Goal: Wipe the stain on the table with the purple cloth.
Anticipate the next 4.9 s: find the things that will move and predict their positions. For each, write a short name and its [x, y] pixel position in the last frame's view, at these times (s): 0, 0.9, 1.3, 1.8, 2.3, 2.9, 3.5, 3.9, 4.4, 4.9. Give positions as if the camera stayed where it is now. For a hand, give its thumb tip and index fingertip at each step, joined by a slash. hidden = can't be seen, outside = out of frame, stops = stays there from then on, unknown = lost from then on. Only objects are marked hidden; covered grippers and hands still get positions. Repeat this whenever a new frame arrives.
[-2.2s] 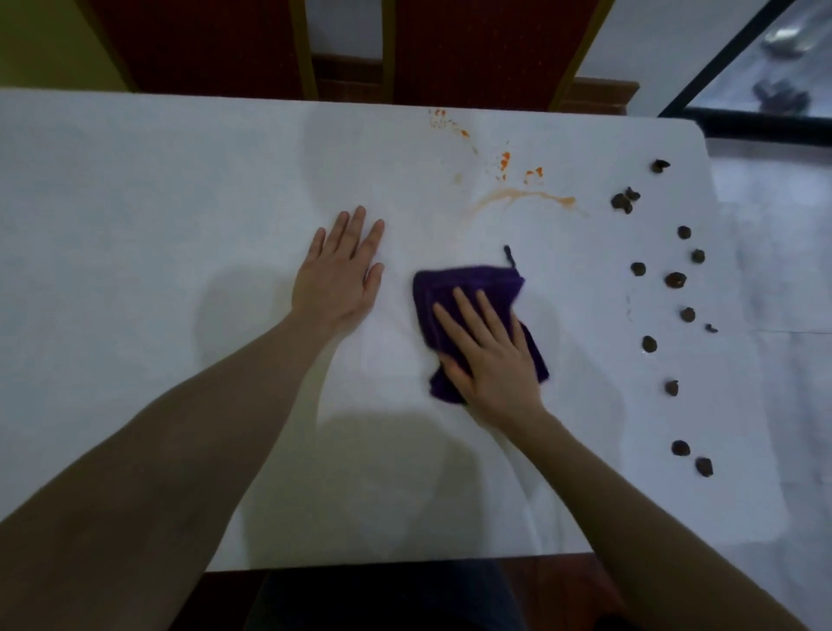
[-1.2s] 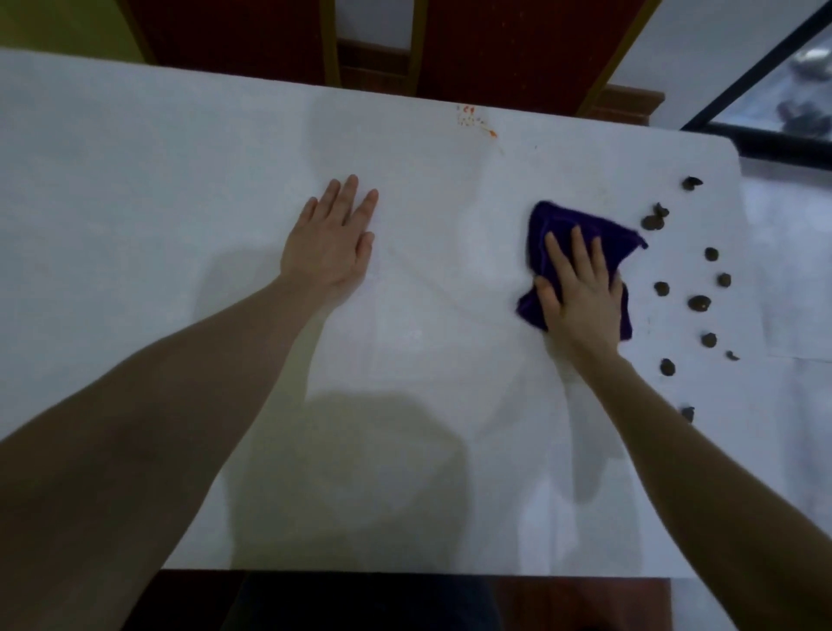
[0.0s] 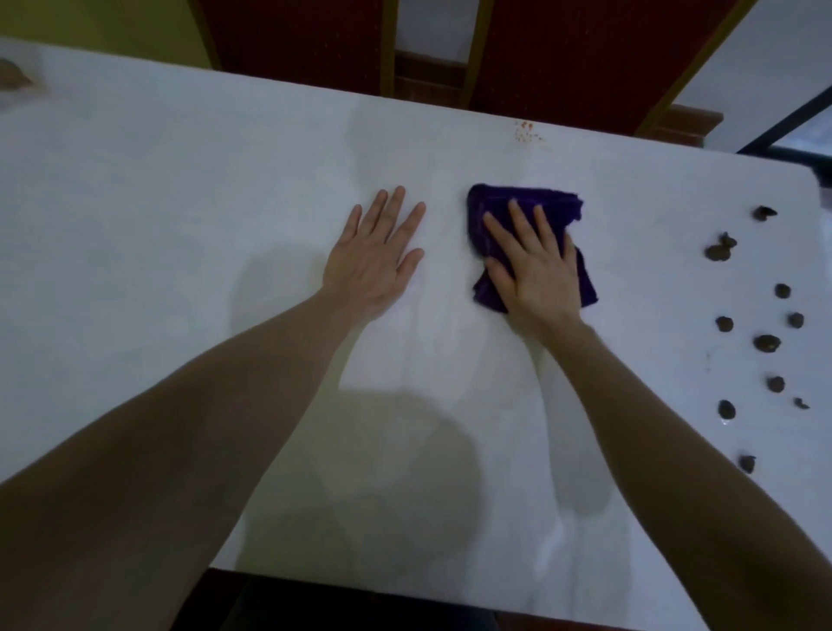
purple cloth: [529, 245] [514, 156] [613, 242] [562, 192] [579, 327] [579, 320] [724, 501] [782, 534] [586, 423] [723, 380]
brown shell scrap: [724, 324] [724, 324] [724, 324] [724, 324] [724, 324] [724, 324] [724, 324] [724, 324] [724, 324] [802, 371]
brown shell scrap: [767, 343] [767, 343] [767, 343] [767, 343] [767, 343] [767, 343] [767, 343] [767, 343] [767, 343] [773, 385]
brown shell scrap: [776, 384] [776, 384] [776, 384] [776, 384] [776, 384] [776, 384] [776, 384] [776, 384] [776, 384] [760, 405]
brown shell scrap: [727, 410] [727, 410] [727, 410] [727, 410] [727, 410] [727, 410] [788, 463] outside stops
brown shell scrap: [747, 463] [747, 463] [747, 463] [747, 463] [747, 463] [747, 463] [781, 501] [723, 470] [653, 432] hidden
brown shell scrap: [749, 535] [749, 535] [749, 535] [749, 535] [749, 535] [749, 535] [784, 550] [830, 568] [802, 531] [802, 531]
brown shell scrap: [775, 561] [775, 561] [775, 561] [775, 561] [775, 561] [775, 561] [788, 571] [828, 589] stops
left hand: [415, 245]/[414, 200] [393, 197]/[389, 153] [392, 194]/[387, 151] [394, 198]/[390, 154] [468, 262]/[470, 219] [459, 336]/[452, 285] [554, 396]/[549, 339] [578, 404]/[572, 345] [527, 336]/[524, 283] [564, 326]/[565, 278]
right hand: [493, 261]/[494, 219] [482, 167]/[479, 130] [575, 240]/[596, 205] [528, 202]/[537, 165] [540, 341]/[552, 295] [539, 332]/[546, 287] [681, 510]/[689, 456] [747, 530]/[763, 491] [560, 446]/[556, 401] [695, 371]/[711, 338]

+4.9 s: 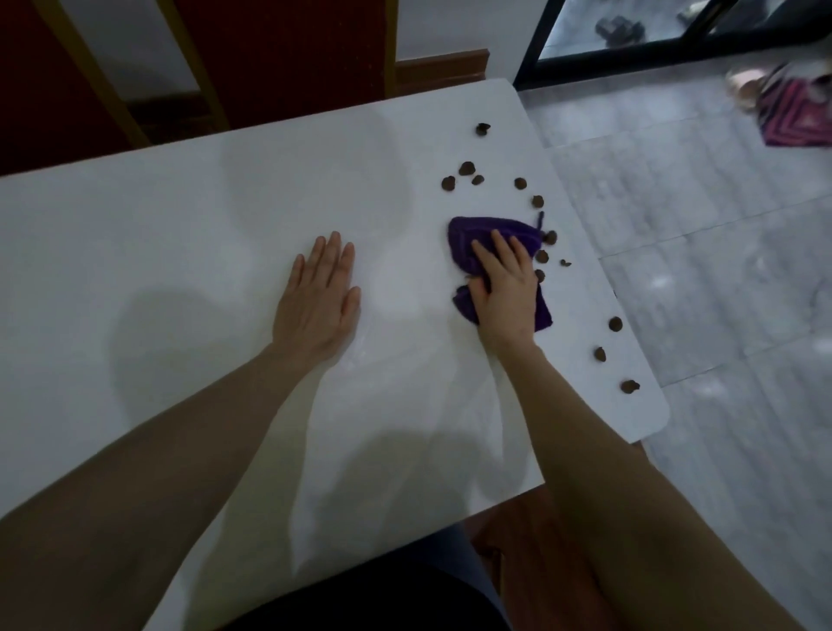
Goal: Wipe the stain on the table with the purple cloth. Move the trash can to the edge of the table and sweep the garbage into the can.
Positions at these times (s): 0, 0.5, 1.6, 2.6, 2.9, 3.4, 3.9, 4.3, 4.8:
purple cloth: [499, 271] [537, 291] [476, 182] [533, 261] [461, 290] [521, 294] [514, 317] [512, 304] [512, 304]
brown shell scrap: [482, 129] [482, 129] [514, 135] [578, 240] stops
brown shell scrap: [449, 183] [449, 183] [515, 169] hidden hidden hidden hidden hidden hidden
brown shell scrap: [542, 256] [595, 276] stops
brown shell scrap: [539, 276] [581, 288] hidden [585, 287] stops
left hand: [354, 288]/[345, 246] [367, 280]/[352, 243] [362, 256]/[342, 220] [381, 247]/[359, 215] [374, 287]/[349, 250] [377, 332]/[354, 293] [388, 334]/[368, 289] [499, 292]/[483, 242] [699, 264]/[671, 224]
right hand: [478, 274]/[478, 242] [518, 291]/[519, 261] [460, 183]/[455, 157] [522, 259]/[520, 227] [445, 299]/[432, 271] [508, 305]/[496, 276] [489, 331]/[483, 297] [611, 310]/[614, 268] [743, 303]/[751, 274]

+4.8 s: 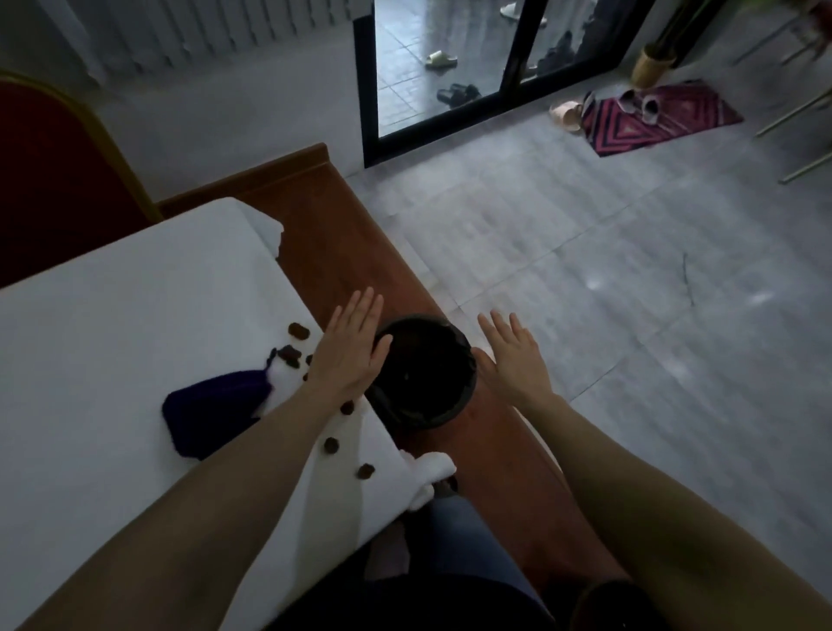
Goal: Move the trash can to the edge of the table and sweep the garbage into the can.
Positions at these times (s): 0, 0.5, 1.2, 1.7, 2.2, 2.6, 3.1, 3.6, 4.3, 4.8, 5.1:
purple cloth: [214, 411] [214, 411] [214, 411] [214, 411] [214, 411] [241, 430] [268, 462] [286, 460] [342, 435] [382, 415] [381, 405]
black trash can: [420, 372] [420, 372] [420, 371] [450, 342] [453, 302] [441, 331] [442, 372] [439, 377] [429, 396] [427, 396] [428, 384]
brown shell scrap: [314, 376] [314, 376] [314, 376] [314, 376] [314, 376] [314, 376] [314, 376] [314, 376] [330, 375] hidden hidden
brown shell scrap: [331, 445] [331, 445] [331, 445] [331, 445] [331, 445] [331, 445] [331, 445] [331, 445] [367, 419] hidden hidden
brown shell scrap: [365, 471] [365, 471] [365, 471] [365, 471] [365, 471] [365, 471] [365, 471] [365, 471] [412, 468] hidden hidden
left hand: [388, 333]/[376, 295] [411, 342]/[402, 311] [373, 383]/[372, 346] [390, 348]/[396, 302] [363, 308]/[347, 251] [266, 412]/[214, 384] [291, 458]/[254, 449] [308, 454]/[277, 428] [357, 426]/[329, 404] [394, 411]/[374, 387] [387, 395]/[370, 370]
right hand: [475, 345]/[482, 313] [483, 338]/[487, 310] [462, 357]/[450, 327] [507, 332]/[496, 299] [529, 292]/[521, 251] [516, 326]/[507, 281] [508, 359]/[498, 317] [506, 361]/[493, 318] [501, 384]/[488, 339] [501, 384]/[488, 338] [495, 368]/[482, 324]

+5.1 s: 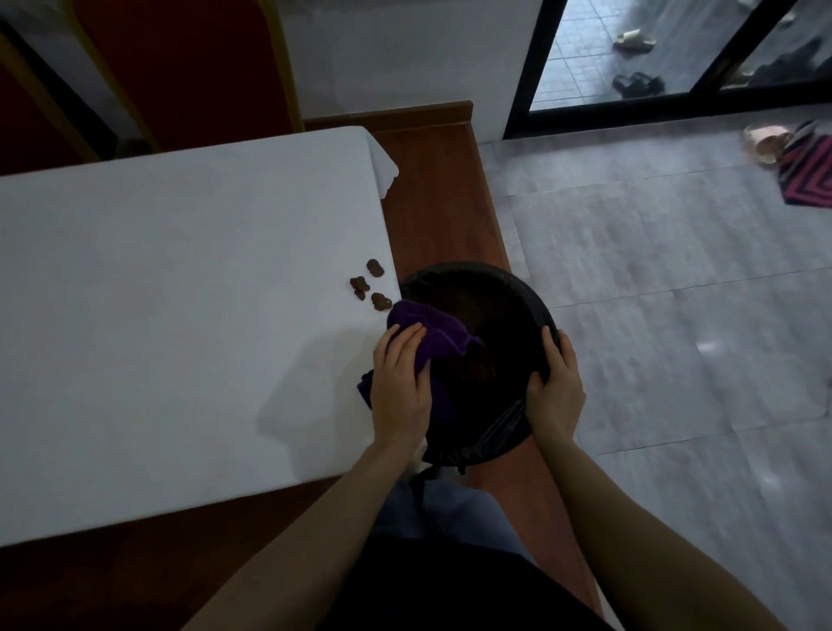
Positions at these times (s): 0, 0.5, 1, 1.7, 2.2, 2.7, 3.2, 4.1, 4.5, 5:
purple cloth: [416, 360] [272, 262] [320, 284] [400, 296] [285, 315] [272, 327] stops
black trash can: [468, 362] [460, 306] [451, 299] [453, 305] [459, 312] [490, 321] [547, 298] [501, 342] stops
left hand: [424, 353]/[419, 326] [272, 253]/[262, 234] [337, 278]/[322, 253] [411, 298]/[412, 268] [289, 311]/[278, 281] [334, 301]/[311, 259] [475, 292]/[473, 237] [445, 342]/[455, 305] [440, 344]/[451, 310] [462, 331]/[469, 295]
right hand: [541, 376]/[546, 327] [531, 316]/[534, 268] [520, 309]/[525, 260] [524, 320]/[533, 269] [530, 329]/[540, 278] [569, 344]/[584, 294] [628, 338]/[655, 295] [544, 375]/[559, 352] [532, 372]/[548, 351] [534, 352]/[552, 331]

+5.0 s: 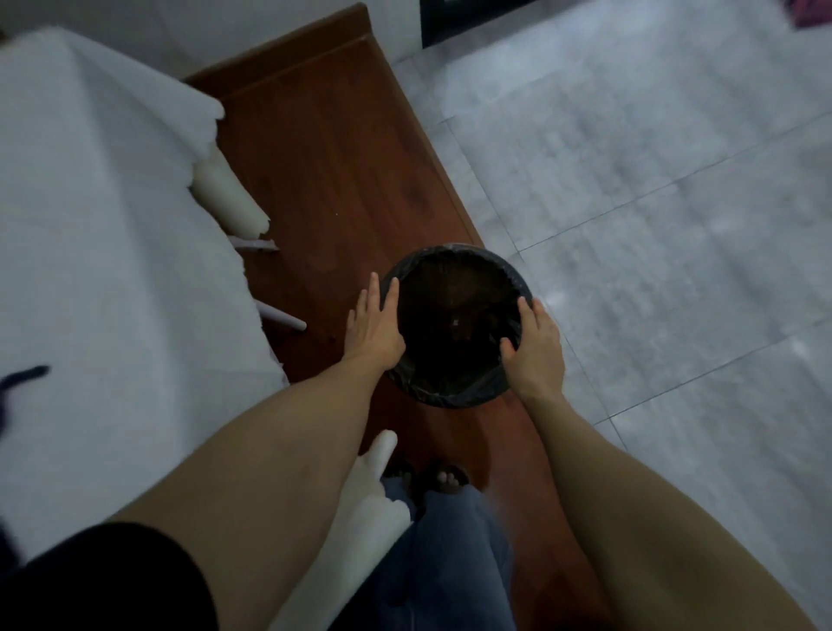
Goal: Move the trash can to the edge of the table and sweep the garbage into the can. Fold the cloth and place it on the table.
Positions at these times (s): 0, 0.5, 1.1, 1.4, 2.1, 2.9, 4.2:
purple cloth: [6, 449] [6, 449] [6, 449] [27, 477] outside outside outside
left hand: [394, 333]/[390, 276] [245, 287]/[214, 184] outside outside outside outside outside
right hand: [506, 337]/[526, 297] [388, 309]/[406, 233] outside outside outside unknown

